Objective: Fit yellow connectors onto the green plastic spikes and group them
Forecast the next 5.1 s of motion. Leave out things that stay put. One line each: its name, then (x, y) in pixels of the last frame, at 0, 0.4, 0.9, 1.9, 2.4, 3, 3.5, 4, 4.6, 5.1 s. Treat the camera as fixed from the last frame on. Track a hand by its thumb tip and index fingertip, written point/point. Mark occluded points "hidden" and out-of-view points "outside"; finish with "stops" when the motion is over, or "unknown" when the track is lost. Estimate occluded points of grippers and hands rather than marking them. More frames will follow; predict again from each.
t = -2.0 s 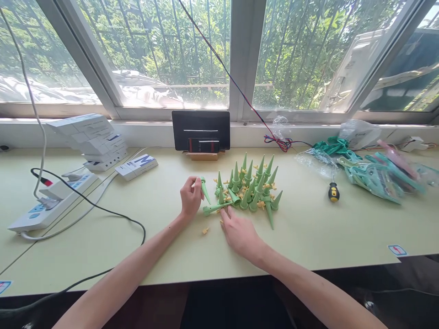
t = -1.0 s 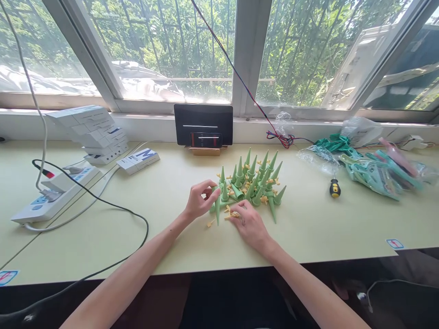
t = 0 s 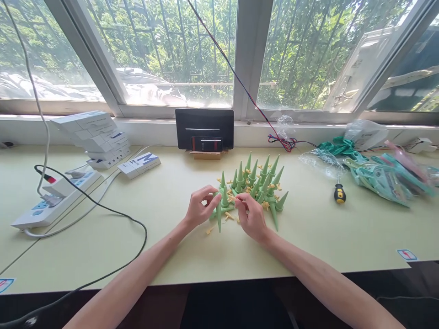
green plastic spike: (219, 215) (225, 213) (227, 213) (224, 212) (222, 212) (221, 212) (220, 212) (220, 212) (218, 207) (218, 206)
left hand: (220, 195)/(219, 199) (222, 197)/(221, 200) (223, 197)/(221, 202) (222, 196)/(220, 199) (223, 196)/(221, 198) (223, 197)/(223, 198) (225, 198)/(224, 198) (225, 199)/(226, 198) (221, 194)/(225, 190) (221, 194)/(223, 191)
right hand: (238, 200)/(235, 203) (237, 199)/(235, 204) (235, 201)/(235, 203) (233, 202)/(231, 202) (233, 203)/(230, 202) (232, 202)/(231, 204) (232, 202)/(232, 206) (232, 201)/(233, 209) (236, 198)/(233, 207) (236, 198)/(237, 217)

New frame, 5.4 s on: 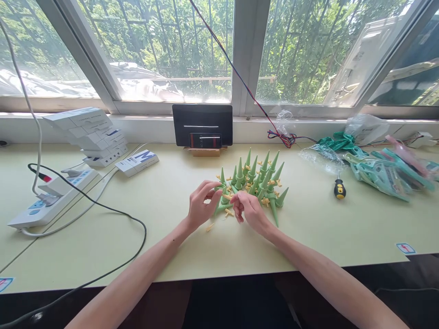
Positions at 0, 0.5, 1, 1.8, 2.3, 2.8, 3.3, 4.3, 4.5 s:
green plastic spike: (217, 203) (220, 200) (224, 200) (227, 198) stops
yellow connector: (230, 197) (228, 200) (230, 207) stops
left hand: (220, 191)/(223, 188) (221, 193)/(223, 189) (227, 197)/(226, 192) (235, 211)/(236, 190) stops
right hand: (238, 192)/(233, 207) (231, 199)/(228, 207) (237, 191)/(232, 210) (236, 190)/(234, 208) (233, 191)/(234, 208) (234, 191)/(235, 207) (234, 192)/(233, 202) (233, 192)/(232, 201) (236, 190)/(235, 201)

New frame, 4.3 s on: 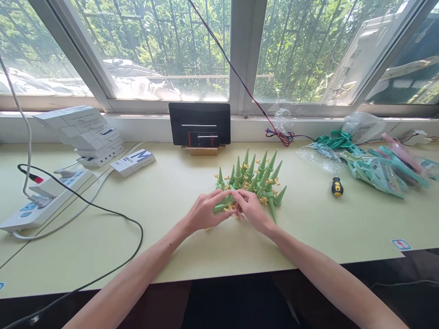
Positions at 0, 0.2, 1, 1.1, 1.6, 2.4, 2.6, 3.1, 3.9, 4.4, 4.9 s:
green plastic spike: (227, 199) (227, 197) (228, 184) (229, 183) (230, 186) (234, 187) (234, 187) (234, 187) (235, 192) (235, 194) (234, 197)
yellow connector: (231, 207) (231, 204) (228, 194) (227, 194) (223, 191) (224, 190) (224, 191) (225, 191) (225, 193) hidden hidden
left hand: (234, 210)/(234, 193) (233, 211)/(232, 191) (221, 199)/(223, 200) (224, 201)/(224, 200) (219, 194)/(222, 195) (213, 187)/(217, 194) (218, 191)/(222, 186) (222, 194)/(225, 189) (225, 193)/(221, 196) stops
right hand: (232, 191)/(231, 201) (235, 189)/(233, 201) (241, 189)/(236, 192) (240, 190)/(236, 193) (231, 197)/(232, 198) (232, 195)/(232, 197) (232, 196)/(232, 196) (232, 196)/(228, 195) (226, 202)/(229, 199) (225, 205)/(230, 203) (228, 204)/(232, 203)

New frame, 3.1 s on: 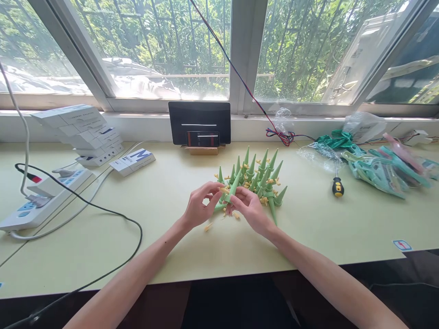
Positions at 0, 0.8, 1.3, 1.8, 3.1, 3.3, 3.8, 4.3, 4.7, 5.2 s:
green plastic spike: (234, 187) (235, 192) (235, 194) (234, 196) (239, 192) (237, 191) (236, 192) (235, 194) (234, 196) (237, 193)
left hand: (222, 194)/(224, 189) (225, 193)/(220, 196) (226, 194)/(220, 199) (226, 194)/(220, 199) (227, 196)/(223, 196) (227, 196)/(224, 196) (228, 196)/(223, 198) (227, 195)/(221, 200) (228, 195)/(222, 200) (227, 195)/(224, 197)
right hand: (232, 196)/(228, 195) (226, 202)/(228, 199) (225, 205)/(230, 203) (227, 204)/(231, 203) (229, 200)/(232, 198) (230, 199)/(231, 199) (229, 200)/(230, 199) (225, 204)/(231, 203) (227, 205)/(231, 204) (228, 202)/(233, 201)

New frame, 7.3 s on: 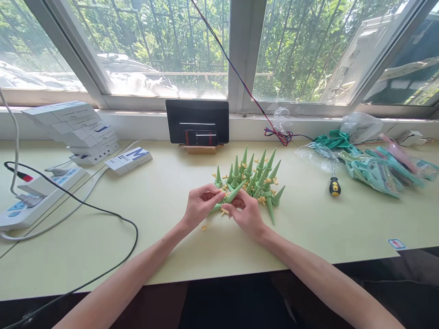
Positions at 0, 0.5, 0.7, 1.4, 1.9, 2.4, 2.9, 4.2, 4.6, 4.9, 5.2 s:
green plastic spike: (233, 195) (233, 194) (233, 189) (235, 190) (233, 190) (232, 192) (230, 194) (234, 197) (229, 194) (220, 193) (213, 207)
yellow connector: (224, 192) (225, 191) (225, 190) (224, 192) (224, 193) hidden hidden hidden (222, 198) (217, 199) (216, 213)
left hand: (225, 195)/(220, 199) (223, 191)/(221, 198) (220, 190)/(222, 193) (224, 195)/(222, 197) (223, 195)/(222, 199) (223, 194)/(221, 201) (224, 193)/(217, 203) (225, 201)/(228, 203) (224, 199)/(226, 198) (216, 188)/(218, 190) (214, 193)/(210, 199)
right hand: (222, 206)/(228, 203) (224, 203)/(229, 201) (228, 197)/(228, 196) (229, 196)/(226, 198) (227, 200)/(227, 200) (224, 204)/(227, 202) (224, 204)/(228, 205) (226, 202)/(224, 199) (225, 203)/(227, 193) (224, 205)/(221, 205) (224, 207)/(216, 208)

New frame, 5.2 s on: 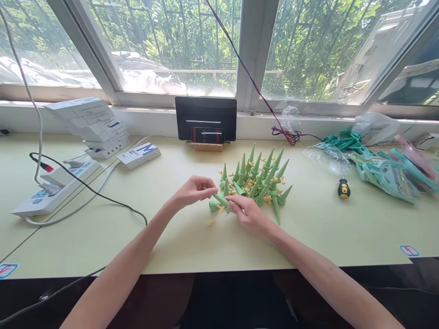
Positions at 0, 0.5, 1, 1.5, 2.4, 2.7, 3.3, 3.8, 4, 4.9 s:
green plastic spike: (222, 201) (220, 214) (210, 222) stops
yellow connector: (222, 209) (224, 220) stops
yellow connector: (211, 223) (211, 223) (211, 223) (211, 223) hidden hidden (230, 198) (233, 194) (233, 194) (236, 198)
left hand: (220, 189)/(216, 195) (215, 210)/(207, 208) (217, 203)/(206, 201) (207, 182)/(203, 189) (209, 183)/(211, 186) (210, 179)/(208, 186) (229, 204)/(229, 204) (229, 199)/(228, 204) (229, 199)/(228, 202) (227, 198)/(220, 208)
right hand: (230, 203)/(222, 204) (228, 210)/(223, 216) (229, 207)/(224, 211) (219, 220)/(217, 226) (210, 230)/(208, 238) (216, 223)/(202, 229) (235, 198)/(229, 197) (236, 196)/(232, 194) (236, 194)/(233, 193) (239, 190)/(236, 194)

